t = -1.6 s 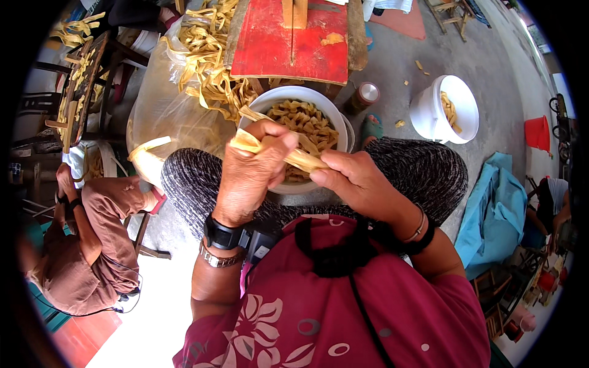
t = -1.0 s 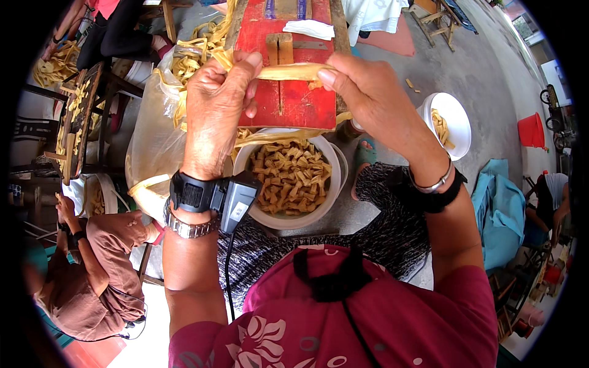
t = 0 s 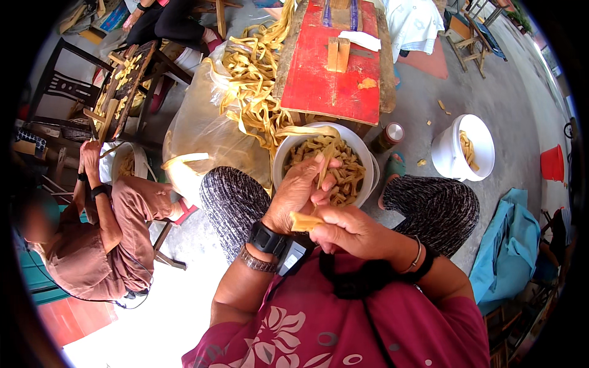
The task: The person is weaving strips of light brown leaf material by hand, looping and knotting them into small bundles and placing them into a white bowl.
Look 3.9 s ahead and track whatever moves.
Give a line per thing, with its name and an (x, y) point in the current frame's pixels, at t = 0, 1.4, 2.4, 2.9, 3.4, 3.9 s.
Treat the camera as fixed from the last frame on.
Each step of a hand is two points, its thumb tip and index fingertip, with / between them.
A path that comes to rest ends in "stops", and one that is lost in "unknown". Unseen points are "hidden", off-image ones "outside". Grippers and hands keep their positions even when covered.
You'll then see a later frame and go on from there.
light brown strip: (311, 207) (340, 216) (345, 209) (334, 201) (321, 188) (331, 148)
left hand: (319, 156)/(338, 167) (340, 227)/(353, 184) (314, 183)/(362, 196) (303, 168)/(348, 184) (336, 184)/(341, 183) (301, 130)/(304, 126)
right hand: (319, 224)/(312, 227) (355, 196)/(340, 192) (401, 200)/(392, 198) (363, 216)/(366, 222) (351, 209)/(361, 210) (372, 164)/(384, 168)

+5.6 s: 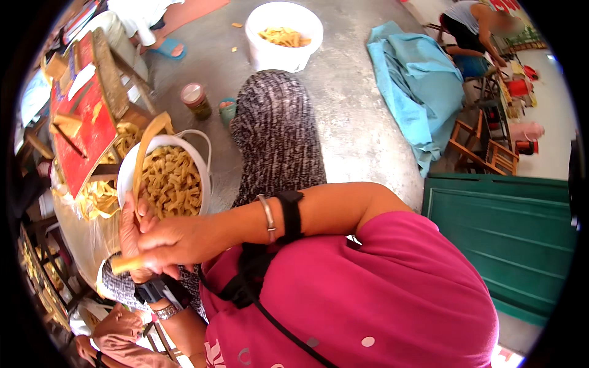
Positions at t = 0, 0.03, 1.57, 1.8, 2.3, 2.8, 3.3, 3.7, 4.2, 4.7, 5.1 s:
light brown strip: (138, 198) (136, 190) (126, 241) (127, 239) (84, 253) (85, 238) (114, 220) (101, 226) (70, 139) (150, 212) (140, 234)
left hand: (127, 198)/(143, 186) (129, 201)/(142, 190) (132, 223)/(87, 181) (90, 218)/(84, 171) (55, 254)/(74, 210) (52, 251)/(68, 220) (99, 219)/(114, 210) (84, 234)/(88, 231) (58, 158)/(61, 156) (132, 209)/(145, 206) (132, 211)/(148, 203)
right hand: (147, 261)/(160, 267) (147, 254)/(158, 261) (124, 215)/(118, 210) (106, 205)/(99, 204) (66, 230)/(58, 204) (108, 203)/(115, 193) (126, 212)/(128, 207) (116, 207)/(134, 199) (89, 119)/(95, 112) (146, 253)/(136, 243) (148, 269)/(161, 269)

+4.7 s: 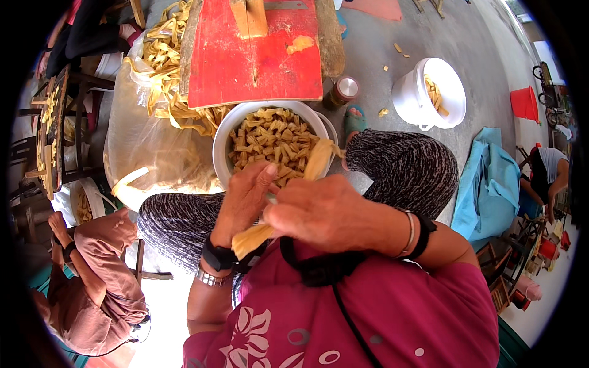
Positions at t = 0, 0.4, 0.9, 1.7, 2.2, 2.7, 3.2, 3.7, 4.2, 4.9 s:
light brown strip: (299, 189) (274, 203) (259, 198) (270, 224) (277, 227) (303, 231) (289, 219) (300, 201) (285, 198) (256, 32)
left hand: (268, 167)/(270, 165) (269, 170)/(292, 173) (256, 211)/(254, 202) (253, 240)/(254, 187) (298, 225)/(298, 177) (263, 206)/(322, 207) (236, 189)/(298, 196) (282, 190)/(302, 191) (252, 187)/(260, 182) (218, 28)/(224, 40)
right hand: (278, 231)/(277, 218) (279, 253)/(281, 253) (271, 190)/(277, 198) (283, 232)/(278, 196) (299, 215)/(282, 198) (361, 210)/(347, 195) (342, 224)/(346, 222) (340, 212)/(345, 206) (328, 205)/(340, 207) (303, 41)/(310, 39)

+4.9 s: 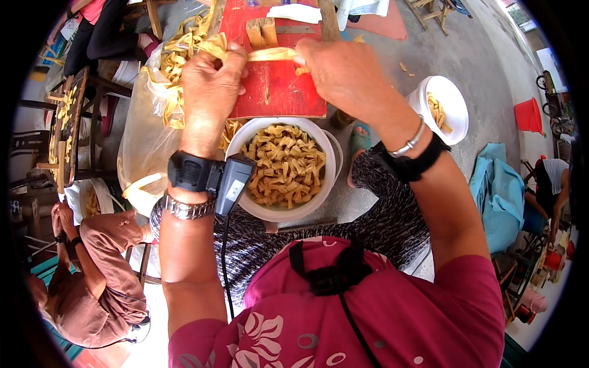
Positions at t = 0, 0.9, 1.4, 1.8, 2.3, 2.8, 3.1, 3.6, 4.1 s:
light brown strip: (269, 54) (276, 206) (263, 219) (267, 204) (277, 225) (286, 238) (292, 222) (297, 216) (291, 215)
left hand: (236, 48)/(241, 59) (268, 179)/(289, 187) (247, 203)/(272, 210) (263, 211)/(263, 207) (273, 230)/(266, 208) (275, 242)/(276, 217) (285, 229)/(298, 203) (292, 205)/(307, 187) (260, 201)/(301, 190)
right hand: (310, 64)/(316, 61) (281, 253)/(277, 247) (283, 218)/(275, 205) (284, 205)/(287, 211) (285, 237)/(285, 214) (298, 234)/(295, 224) (308, 208)/(289, 213) (319, 193)/(298, 186) (319, 217)/(320, 207)

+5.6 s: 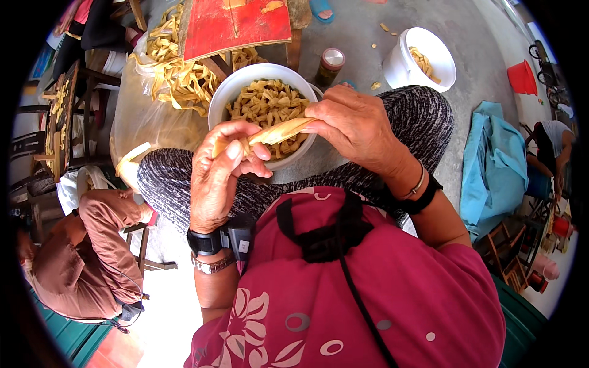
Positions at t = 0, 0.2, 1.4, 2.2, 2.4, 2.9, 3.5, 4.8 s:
light brown strip: (274, 134) (270, 144) (282, 125) (279, 128) (290, 125) (289, 126) (280, 139) (273, 149)
left hand: (232, 140)/(253, 127) (215, 146)/(258, 137) (273, 133)/(290, 115) (281, 134)/(272, 102) (289, 129)/(291, 115) (283, 126)/(286, 126) (283, 141)/(279, 135) (280, 155)/(278, 141)
right hand: (307, 131)/(315, 116) (306, 128)/(306, 107) (292, 120)/(271, 109) (288, 135)/(289, 139) (300, 131)/(300, 128) (300, 134)/(304, 130) (295, 145)/(299, 140) (283, 152)/(284, 143)

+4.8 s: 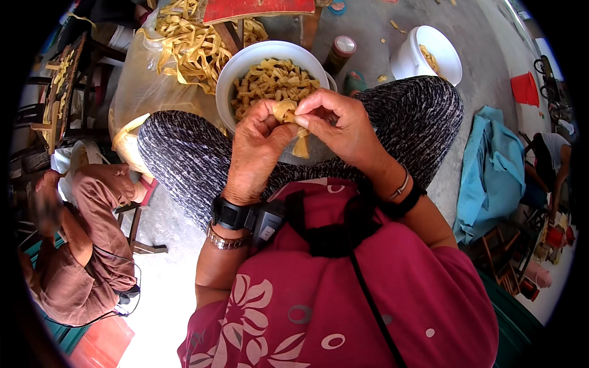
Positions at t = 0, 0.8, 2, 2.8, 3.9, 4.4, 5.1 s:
light brown strip: (289, 118) (295, 111) outside hidden hidden hidden hidden
light brown strip: hidden hidden hidden hidden hidden (222, 119) (164, 105)
left hand: (296, 124)/(295, 111) (278, 116)/(285, 109) outside (257, 59)/(262, 66) (209, 151)/(210, 150) (227, 157)/(228, 156) (148, 123)/(146, 118)
right hand: (300, 121)/(302, 113) (336, 82)/(334, 68) outside (459, 36)/(463, 36) (421, 75)/(419, 69) (413, 63)/(415, 66) (396, 58)/(397, 53)

